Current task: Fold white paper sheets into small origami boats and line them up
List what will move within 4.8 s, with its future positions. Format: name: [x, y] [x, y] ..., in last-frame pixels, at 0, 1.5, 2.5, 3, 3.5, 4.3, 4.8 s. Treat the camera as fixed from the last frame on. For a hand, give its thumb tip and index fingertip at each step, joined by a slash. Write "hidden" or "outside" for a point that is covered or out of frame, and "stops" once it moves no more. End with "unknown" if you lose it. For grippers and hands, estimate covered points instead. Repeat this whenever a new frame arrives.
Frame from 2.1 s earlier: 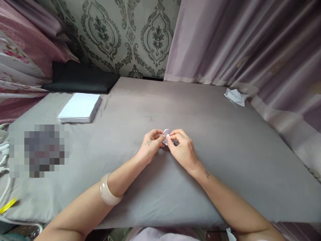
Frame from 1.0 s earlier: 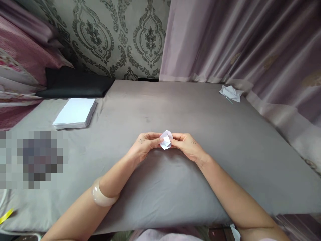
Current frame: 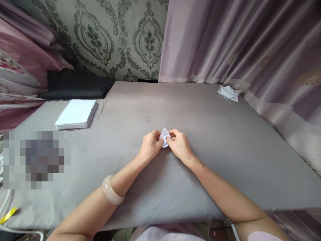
small white origami boat: [165, 138] [166, 142] [163, 142] [163, 142] [162, 144] [163, 144] [165, 139]
left hand: [162, 140]/[164, 138] [162, 143]/[165, 142] [160, 142]/[161, 144] [158, 142]/[160, 144] [159, 141]/[162, 141] [162, 148]/[162, 142] [163, 142]/[160, 142]
right hand: [168, 138]/[165, 135] [170, 140]/[170, 140] [165, 141]/[162, 144] [167, 140]/[163, 144] [167, 141]/[163, 140] [167, 140]/[165, 136] [169, 141]/[169, 143]

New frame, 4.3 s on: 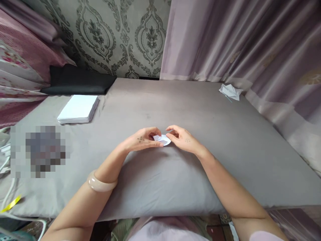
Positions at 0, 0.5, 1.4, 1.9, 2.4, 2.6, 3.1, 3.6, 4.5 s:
small white origami boat: [162, 140] [165, 135] [170, 125] [164, 127] [164, 132] [165, 130] [164, 127] [164, 124] [166, 136]
left hand: [162, 143]/[162, 138] [163, 137]/[160, 138] [160, 130]/[158, 119] [162, 132]/[163, 120] [162, 130]/[160, 131] [162, 132]/[161, 130] [158, 121]/[157, 123] [162, 127]/[162, 127] [164, 133]/[165, 136]
right hand: [167, 136]/[165, 133] [168, 137]/[169, 139] [175, 131]/[170, 129] [168, 134]/[165, 133] [168, 133]/[166, 136] [167, 133]/[167, 135] [171, 128]/[168, 132] [167, 132]/[162, 130] [168, 132]/[164, 134]

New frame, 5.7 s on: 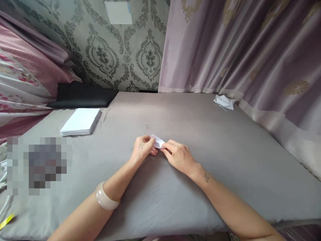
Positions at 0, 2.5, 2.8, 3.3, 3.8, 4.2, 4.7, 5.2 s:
small white origami boat: [158, 142] hidden [211, 116] stops
white paper sheet: hidden [84, 116] [83, 116] [83, 116] [155, 139] [164, 142] stops
left hand: [156, 141]/[157, 143] [97, 122]/[89, 119] [95, 121]/[87, 120] [88, 120]/[86, 121] [161, 151]/[162, 151] [166, 155]/[167, 154] [154, 150]/[160, 148] [156, 148]/[157, 150]

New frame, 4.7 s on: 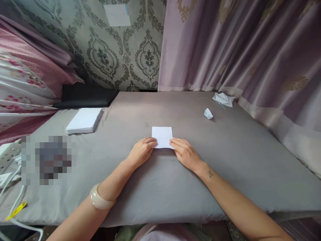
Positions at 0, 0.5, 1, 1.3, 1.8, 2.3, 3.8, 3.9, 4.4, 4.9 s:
left hand: [152, 146]/[158, 144] [154, 144]/[155, 146] [156, 136]/[152, 140] [155, 135]/[152, 136] [155, 135]/[153, 133] [155, 135]/[152, 133] [152, 147]/[154, 143] [158, 145]/[156, 142] [163, 141]/[162, 142] [160, 142]/[161, 143]
right hand: [177, 148]/[168, 145] [173, 148]/[171, 147] [172, 135]/[175, 144] [171, 136]/[174, 143] [172, 136]/[174, 143] [172, 136]/[174, 143] [171, 148]/[171, 141] [172, 145]/[171, 142] [166, 143]/[168, 146] [168, 144]/[167, 144]

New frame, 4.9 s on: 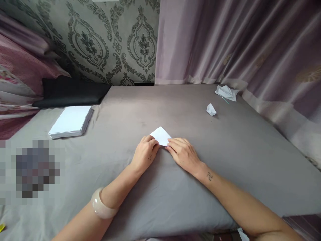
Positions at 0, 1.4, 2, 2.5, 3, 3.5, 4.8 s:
left hand: [159, 144]/[160, 146] [158, 141]/[158, 144] [159, 142]/[156, 143] [161, 148]/[163, 144] [151, 147]/[160, 146] [155, 147]/[158, 145] [160, 145]/[159, 147]
right hand: [168, 146]/[167, 147] [169, 140]/[171, 145] [169, 141]/[171, 146] [168, 133]/[168, 134] [163, 147]/[161, 145] [168, 142]/[161, 140] [166, 147]/[163, 147]

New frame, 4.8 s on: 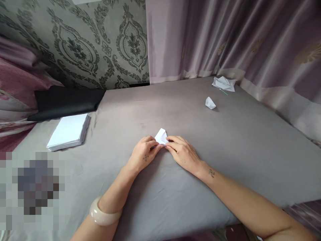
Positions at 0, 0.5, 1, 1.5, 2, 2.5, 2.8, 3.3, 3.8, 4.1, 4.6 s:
left hand: [162, 145]/[161, 147] [165, 147]/[165, 147] [161, 143]/[160, 147] [161, 142]/[158, 145] [160, 141]/[157, 145] [160, 142]/[160, 139] [161, 148]/[164, 145] [158, 153]/[165, 144] [157, 154]/[166, 145] [142, 161]/[153, 151] [161, 156]/[165, 151]
right hand: [168, 146]/[165, 147] [169, 147]/[164, 145] [170, 144]/[166, 146] [169, 143]/[166, 146] [168, 143]/[164, 144] [168, 143]/[164, 144] [173, 150]/[166, 145] [166, 153]/[161, 140] [166, 152]/[162, 139] [167, 153]/[161, 141] [165, 147]/[163, 142]

